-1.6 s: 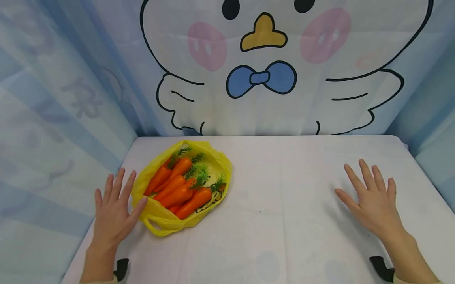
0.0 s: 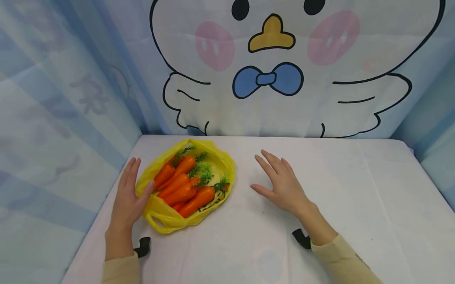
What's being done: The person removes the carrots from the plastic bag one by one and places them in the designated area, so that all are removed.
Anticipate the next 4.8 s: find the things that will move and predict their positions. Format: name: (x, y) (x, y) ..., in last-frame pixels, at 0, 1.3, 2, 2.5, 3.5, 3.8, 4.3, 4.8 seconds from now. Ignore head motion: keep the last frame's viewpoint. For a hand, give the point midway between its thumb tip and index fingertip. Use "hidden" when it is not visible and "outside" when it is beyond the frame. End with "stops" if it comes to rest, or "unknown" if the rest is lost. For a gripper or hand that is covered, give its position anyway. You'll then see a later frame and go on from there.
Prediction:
orange carrot with green top: (181, 194) (181, 194) (181, 194) (179, 196) (183, 194) (190, 189) (207, 179) (233, 169)
right hand: (256, 171) (199, 177) (181, 189) (182, 194) (193, 190) (201, 186) (218, 177) (243, 170)

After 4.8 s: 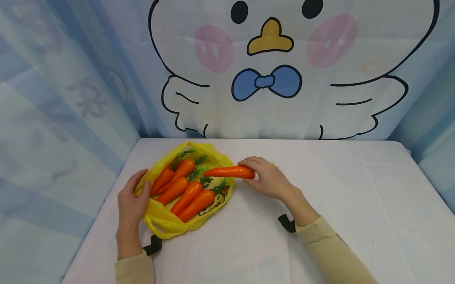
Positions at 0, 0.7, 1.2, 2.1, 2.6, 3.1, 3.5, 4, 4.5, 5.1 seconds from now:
orange carrot with green top: (232, 172) (260, 167) (268, 159) stops
right hand: (242, 173) (270, 167) (277, 159) (274, 156) (273, 156) (275, 155) (275, 155) (263, 156) (241, 161) (219, 168)

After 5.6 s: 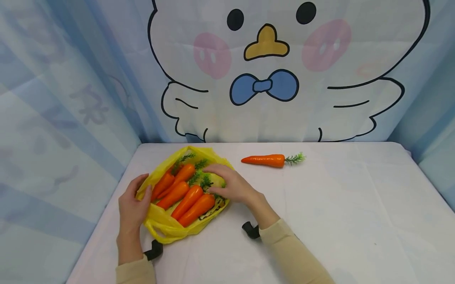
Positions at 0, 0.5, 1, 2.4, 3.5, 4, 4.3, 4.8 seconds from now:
orange carrot with green top: (198, 210) (198, 210) (198, 210) (197, 211) (197, 211) (197, 203) (200, 197) (205, 189)
right hand: (207, 181) (198, 189) (199, 194) (200, 206) (202, 207) (205, 198) (207, 193) (215, 185)

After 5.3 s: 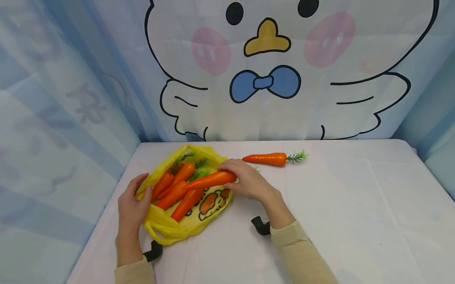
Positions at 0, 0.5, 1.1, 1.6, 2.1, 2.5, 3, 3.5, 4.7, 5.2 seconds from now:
orange carrot with green top: (213, 180) (229, 176) (248, 172) (260, 170) (265, 170) stops
right hand: (222, 177) (238, 175) (257, 172) (265, 168) (273, 168) (272, 168) (275, 168) (279, 167) (274, 165) (262, 168)

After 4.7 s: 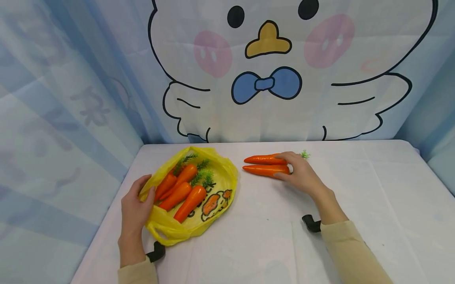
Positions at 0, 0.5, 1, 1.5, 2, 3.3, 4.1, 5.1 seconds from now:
right hand: (275, 166) (264, 169) (251, 171) (237, 173) (224, 177) (200, 186) (192, 193) (194, 199)

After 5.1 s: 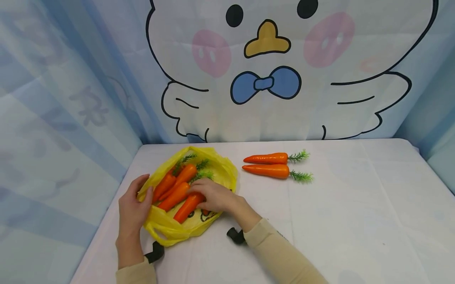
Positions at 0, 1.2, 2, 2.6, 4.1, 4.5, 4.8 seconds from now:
orange carrot with green top: (190, 206) (191, 208) (189, 205) (191, 200) (201, 187) (204, 183) (209, 179)
right hand: (193, 199) (196, 201) (196, 200) (200, 194) (210, 183) (213, 180) (218, 176)

